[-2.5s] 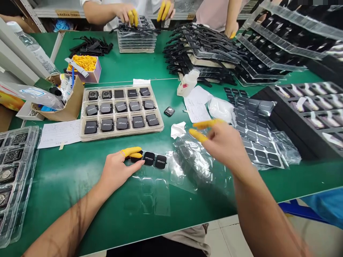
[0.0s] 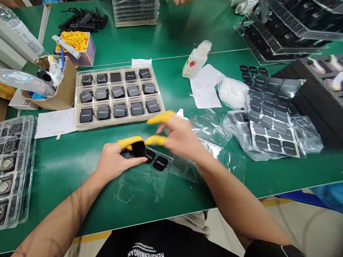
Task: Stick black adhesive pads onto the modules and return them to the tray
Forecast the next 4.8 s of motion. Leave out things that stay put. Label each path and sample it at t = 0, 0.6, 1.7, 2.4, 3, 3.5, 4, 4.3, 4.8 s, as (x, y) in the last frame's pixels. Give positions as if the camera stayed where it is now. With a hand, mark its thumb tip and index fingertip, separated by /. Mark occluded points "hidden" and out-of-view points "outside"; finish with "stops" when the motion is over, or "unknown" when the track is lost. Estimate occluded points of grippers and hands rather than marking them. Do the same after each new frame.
black watch module: (139, 149) (136, 146) (129, 140) (126, 138) (139, 148) stops
black adhesive pad: (160, 163) (160, 163) (158, 142) (157, 133) (136, 148) (137, 148) (137, 148) stops
black adhesive pad: (150, 156) (150, 156) (143, 142) (144, 135) hidden hidden hidden hidden hidden
small white wiping cloth: (181, 115) (148, 136) (179, 116) stops
clear plastic backing sheet: (142, 181) (142, 181) (149, 163) (149, 159) (150, 171) stops
left hand: (144, 158)/(138, 142) (142, 154)/(138, 139) (140, 148)/(129, 132) (138, 145)/(126, 129) (144, 155)/(139, 137) stops
right hand: (147, 138)/(150, 123) (143, 136)/(141, 136) (154, 142)/(151, 124) (162, 123)/(166, 124) (134, 146)/(142, 140) stops

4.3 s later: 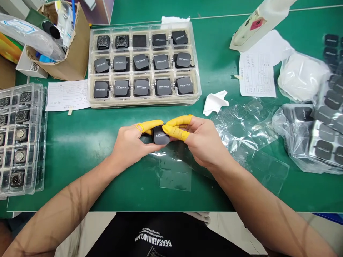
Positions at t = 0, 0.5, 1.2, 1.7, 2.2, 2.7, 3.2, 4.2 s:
black watch module: (160, 136) (160, 135) (172, 121) (153, 76) (139, 41) stops
black watch module: (122, 41) (122, 41) (122, 41) (122, 41) (148, 114) (152, 128) (155, 128) (155, 128)
black adhesive pad: (161, 136) (160, 135) (172, 121) (153, 76) (139, 41) stops
black adhesive pad: hidden hidden (168, 130) (168, 130) (168, 130) (168, 130) (168, 130) (174, 124)
small white wiping cloth: (215, 103) (215, 103) (215, 103) (215, 103) (215, 103) (215, 103) (209, 101) (210, 100)
left hand: (164, 144)/(161, 124) (164, 144)/(160, 123) (167, 144)/(160, 125) (151, 134)/(162, 126) (164, 142)/(156, 117) (159, 141)/(159, 120) (160, 140)/(158, 120) (163, 140)/(156, 119)
right hand: (162, 130)/(166, 127) (160, 131)/(165, 127) (162, 107)/(166, 107) (118, 43)/(124, 39) (138, 103)/(148, 93) (156, 128)/(153, 130) (213, 99)/(211, 97) (173, 118)/(174, 116)

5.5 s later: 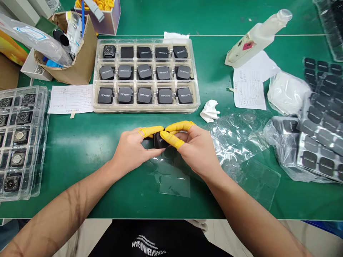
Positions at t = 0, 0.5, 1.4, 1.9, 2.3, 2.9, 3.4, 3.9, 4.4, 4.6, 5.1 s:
black watch module: (160, 140) (157, 139) (160, 138) (159, 139) (161, 138) (124, 54) (125, 52) stops
black watch module: (109, 51) (109, 51) (109, 51) (109, 51) (109, 51) (109, 51) (101, 47) (151, 136) (156, 134) stops
black adhesive pad: (163, 139) (167, 138) (160, 138) (160, 138) (161, 138) (124, 53) (125, 52) stops
small white wiping cloth: (210, 111) (210, 111) (210, 111) (210, 111) (210, 111) (210, 111) (210, 111) (210, 111) (210, 111) (210, 111) (155, 143)
left hand: (161, 148)/(161, 129) (159, 146)/(161, 129) (159, 146)/(161, 128) (161, 147)/(161, 128) (161, 146)/(161, 129) (150, 134)/(161, 130) (150, 136)/(160, 130) (162, 148)/(158, 125) (164, 144)/(158, 124) (165, 144)/(158, 122) (163, 148)/(162, 129)
right hand: (159, 136)/(167, 130) (165, 137)/(172, 132) (161, 138)/(166, 135) (161, 137)/(167, 135) (158, 127)/(161, 122) (119, 43)/(125, 42) (102, 57)/(102, 46) (149, 138)/(151, 130) (165, 131)/(163, 132) (202, 133)/(204, 131) (167, 139)/(165, 139)

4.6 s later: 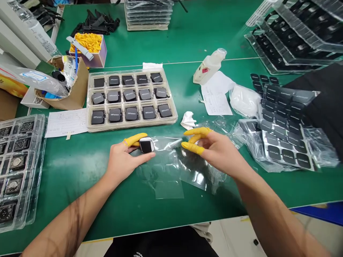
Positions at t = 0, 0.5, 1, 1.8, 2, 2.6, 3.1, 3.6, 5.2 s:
black watch module: (146, 146) (147, 146) (148, 148) (158, 161) (157, 160) (149, 151) (150, 150) (150, 150) (93, 84)
black adhesive pad: hidden hidden hidden (157, 143) (163, 136) (148, 151) (149, 150) (150, 150) (93, 84)
small white wiping cloth: (188, 120) (144, 154) (168, 129) (173, 128) stops
left hand: (154, 154)/(146, 136) (153, 158)/(150, 141) (155, 158)/(149, 140) (160, 166)/(162, 154) (160, 166)/(159, 153) (155, 158)/(150, 139) stops
right hand: (182, 142)/(185, 139) (153, 149)/(152, 150) (166, 134)/(161, 125) (157, 140)/(157, 139) (170, 127)/(173, 128) (149, 147)/(154, 143) (148, 148)/(155, 143) (149, 139)/(152, 134) unknown

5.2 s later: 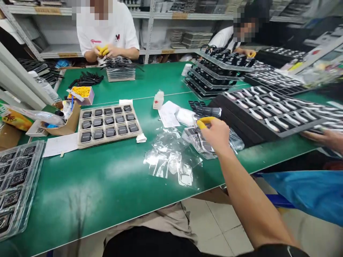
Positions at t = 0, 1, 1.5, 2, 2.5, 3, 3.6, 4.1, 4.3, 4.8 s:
black watch module: (29, 151) (43, 149) (135, 125) stops
clear tray of watch modules: (14, 184) outside (105, 122) (108, 123) (108, 123) (112, 121) stops
sheet of black adhesive pads: hidden hidden (204, 117) (203, 118) (202, 121) (144, 162) (131, 165) (128, 180) (137, 187) (131, 171)

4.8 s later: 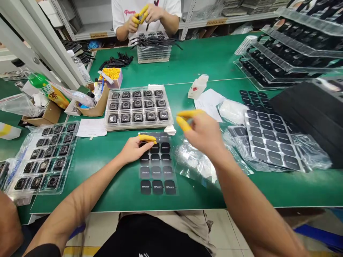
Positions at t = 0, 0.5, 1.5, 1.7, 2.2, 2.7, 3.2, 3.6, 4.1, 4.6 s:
black watch module: (163, 115) (162, 127) (150, 144) stops
small white wiping cloth: (170, 131) (170, 131) (170, 131) (170, 131) (172, 140) (147, 145) (148, 143) (174, 121) stops
sheet of black adhesive pads: (157, 164) (148, 154) stops
left hand: (154, 146)/(155, 142) (154, 148)/(153, 136) (153, 151)/(151, 139) (153, 150)/(151, 139) (153, 151)/(151, 140) (153, 152)/(153, 140) (153, 151)/(153, 140) (151, 146)/(148, 138) stops
right hand: (174, 124)/(173, 121) (154, 130)/(159, 126) (168, 136)/(168, 137) (181, 133)/(183, 131) (174, 137)/(174, 138) (151, 142)/(151, 142) (152, 141)/(152, 142) (162, 133)/(164, 130) (161, 131)/(165, 127) (160, 132)/(167, 128)

